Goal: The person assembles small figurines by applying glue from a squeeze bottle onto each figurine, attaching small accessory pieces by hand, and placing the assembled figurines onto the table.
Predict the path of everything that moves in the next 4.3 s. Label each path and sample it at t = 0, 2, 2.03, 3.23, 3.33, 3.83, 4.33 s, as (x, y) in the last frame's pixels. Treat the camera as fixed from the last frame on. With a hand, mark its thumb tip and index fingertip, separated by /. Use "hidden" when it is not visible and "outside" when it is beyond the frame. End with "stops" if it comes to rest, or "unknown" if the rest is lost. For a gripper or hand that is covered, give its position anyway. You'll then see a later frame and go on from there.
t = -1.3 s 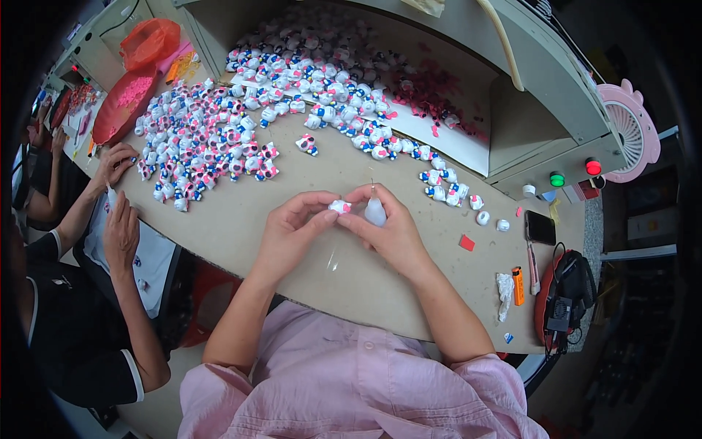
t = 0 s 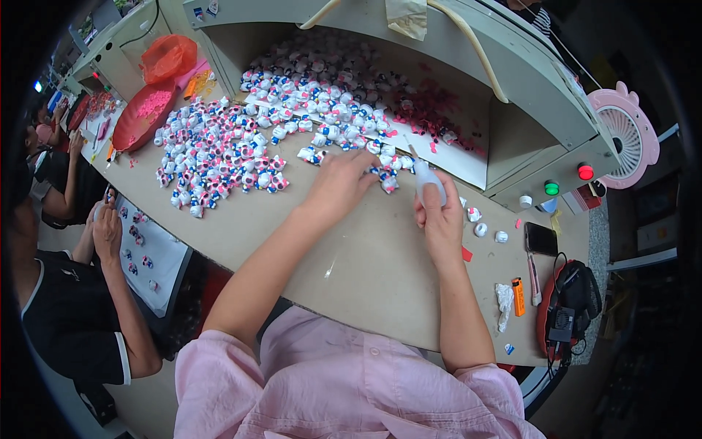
translucent glue squeeze bottle: (428, 183) (374, 223) (374, 223) (386, 205) (418, 181) (449, 150) (377, 209)
left hand: (370, 175)/(371, 163) (333, 221)/(329, 198) (333, 221)/(329, 198) (328, 215)/(324, 196) (326, 214)/(323, 195) (330, 216)/(325, 189) (334, 221)/(333, 196)
right hand: (420, 184)/(420, 183) (350, 234)/(372, 214) (351, 233)/(373, 213) (371, 210)/(388, 200) (403, 185)/(414, 180) (425, 151)/(429, 148) (349, 214)/(350, 211)

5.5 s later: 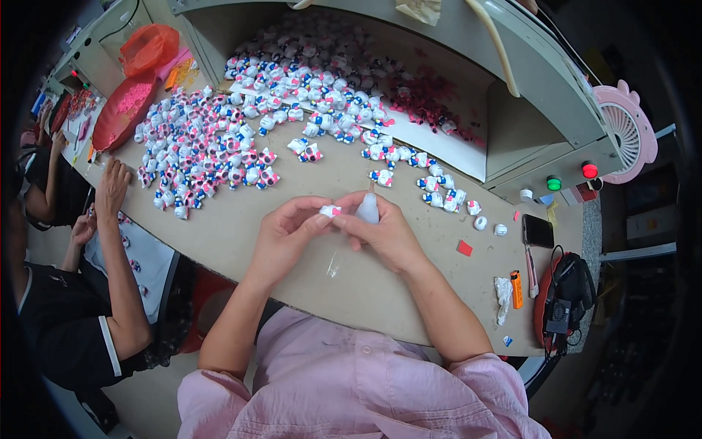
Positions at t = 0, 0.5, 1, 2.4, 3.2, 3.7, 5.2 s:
translucent glue squeeze bottle: (367, 210) (429, 176) (397, 198) (380, 217) (378, 216) (452, 127) (363, 205)
small white cat figurine: (329, 212) (280, 185) stops
small white cat figurine: (382, 177) (352, 188) (322, 200) (323, 204) (322, 202) (322, 200) (330, 209)
left hand: (318, 217)/(323, 200) (383, 182)/(388, 166) (325, 210)/(321, 184) (326, 216)/(320, 193) (325, 215)/(319, 191) (324, 213)/(319, 187) (321, 216)/(328, 200)
right hand: (343, 214)/(342, 206) (409, 181)/(413, 170) (393, 196)/(399, 194) (358, 226)/(378, 209) (358, 222)/(378, 207) (443, 129)/(453, 123) (336, 220)/(342, 207)

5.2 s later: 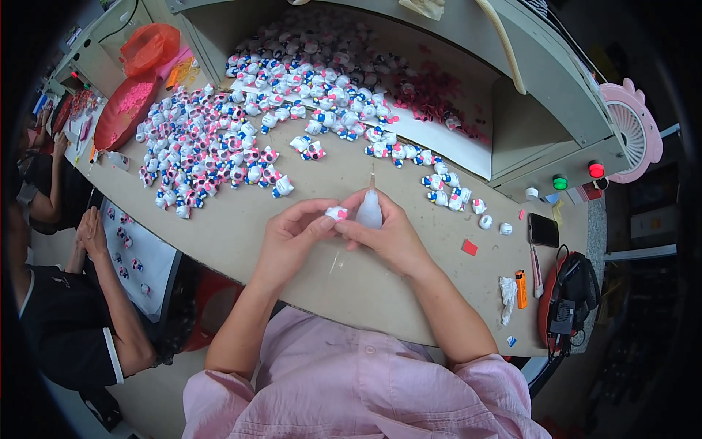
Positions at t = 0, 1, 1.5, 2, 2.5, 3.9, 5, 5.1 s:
translucent glue squeeze bottle: (370, 210) (384, 210) (512, 300) (516, 312) (472, 280) (461, 246) (420, 242) (416, 241)
crumpled white tissue: (507, 297) (507, 297) (507, 297) (500, 256) (461, 232) (519, 264) stops
small white cat figurine: hidden hidden hidden hidden hidden (382, 205) (366, 214) (367, 214)
left hand: (327, 220)/(334, 203) (268, 198)/(260, 181) (460, 281)/(465, 276) (496, 258)/(497, 261) (448, 244)/(454, 239) (386, 219)/(385, 193) (368, 231)/(368, 203) (368, 231)/(369, 204)
right hand: (342, 225)/(348, 211) (365, 221)/(368, 208) (499, 302)/(503, 281) (513, 312)/(518, 292) (463, 285)/(470, 261) (457, 250)/(460, 237) unknown

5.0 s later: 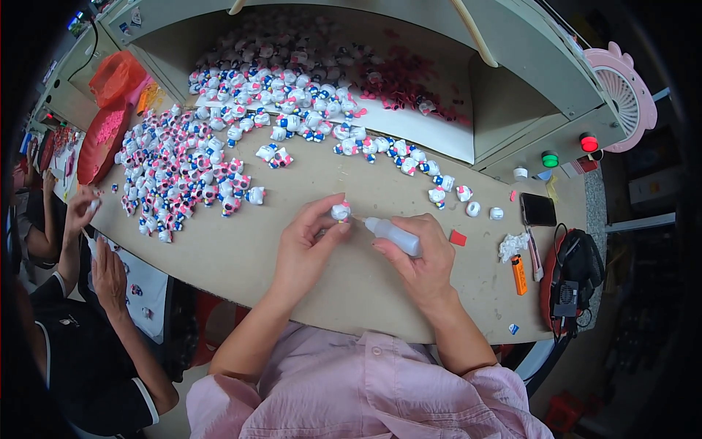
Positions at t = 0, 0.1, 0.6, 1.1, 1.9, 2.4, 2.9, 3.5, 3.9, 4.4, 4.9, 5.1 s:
translucent glue squeeze bottle: (397, 236) (392, 236) (395, 237) (395, 236) (393, 239) (392, 236) (454, 163) (404, 104) (416, 110) (414, 99) (421, 118) (427, 180)
left hand: (344, 230)/(341, 200) (344, 229)/(342, 200) (344, 230)/(342, 199) (343, 227)/(339, 200) (341, 223)/(337, 199) (341, 224)/(338, 200) (338, 222)/(332, 196) (350, 216)/(347, 192) (350, 214)/(347, 188) (341, 216)/(336, 190) (350, 216)/(347, 191) (347, 219)/(348, 193)

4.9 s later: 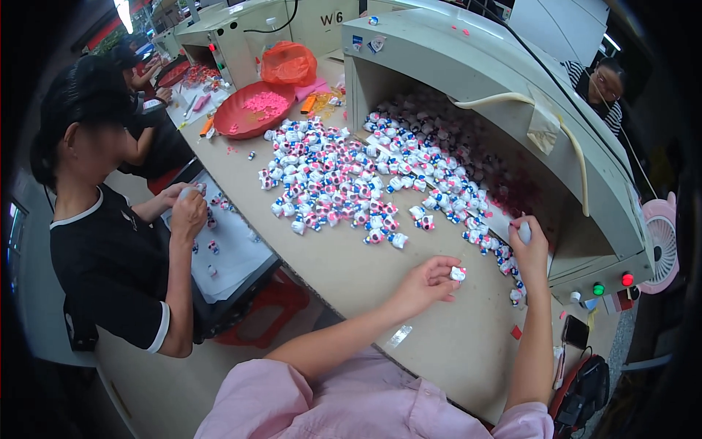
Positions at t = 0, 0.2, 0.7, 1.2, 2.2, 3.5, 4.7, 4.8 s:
translucent glue squeeze bottle: (524, 232) (516, 277) (488, 296) (485, 294) (493, 290) (497, 286) (482, 302) (482, 301)
small white cat figurine: (457, 274) (457, 274) (462, 278) (462, 284) (395, 249) stops
tiny pink sunglasses piece: hidden (498, 265) (469, 285) (462, 287) (396, 246) stops
left hand: (455, 283)/(458, 265) (453, 285)/(458, 266) (449, 289)/(454, 268) (451, 292)/(457, 273) (405, 225)/(414, 209) (392, 225)/(394, 211) (440, 291)/(445, 264) (440, 291)/(444, 264)
right hand: (511, 230)/(514, 224) (497, 268)/(497, 263) (469, 292)/(467, 289) (462, 292)/(465, 291) (479, 286)/(485, 279) (486, 287)/(494, 282) (464, 305)/(486, 295) (463, 305)/(485, 294)

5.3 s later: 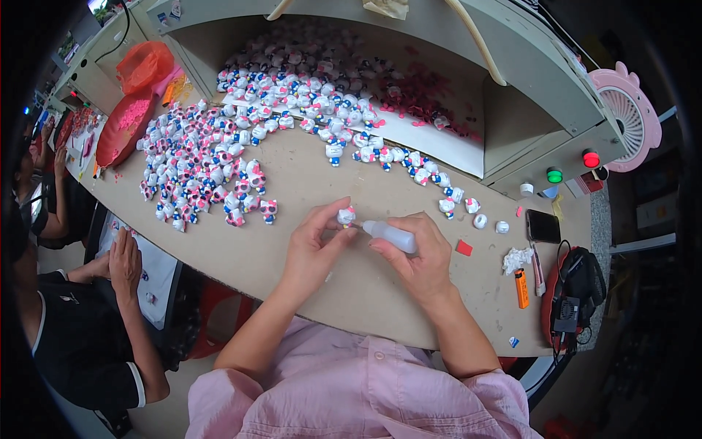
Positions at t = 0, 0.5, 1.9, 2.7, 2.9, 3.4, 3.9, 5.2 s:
translucent glue squeeze bottle: (391, 235) (396, 234) (426, 120) (399, 228) (401, 224) (395, 230) (412, 224) (396, 232)
small white cat figurine: (347, 216) (344, 216) (347, 213) (358, 220) (360, 221) (359, 225) (260, 187) hidden
left hand: (350, 233)/(347, 201) (350, 229)/(346, 203) (350, 226)/(347, 200) (356, 235)/(354, 208) (356, 235)/(355, 208) (352, 232)/(358, 214) (269, 201)/(267, 183) (345, 224)/(344, 197)
right hand: (369, 246)/(392, 225) (373, 245)/(397, 225) (419, 124)/(427, 116) (371, 231)/(372, 226) (371, 229)/(375, 225) (364, 232)/(371, 218) (383, 222)/(381, 213) (376, 241)/(397, 223)

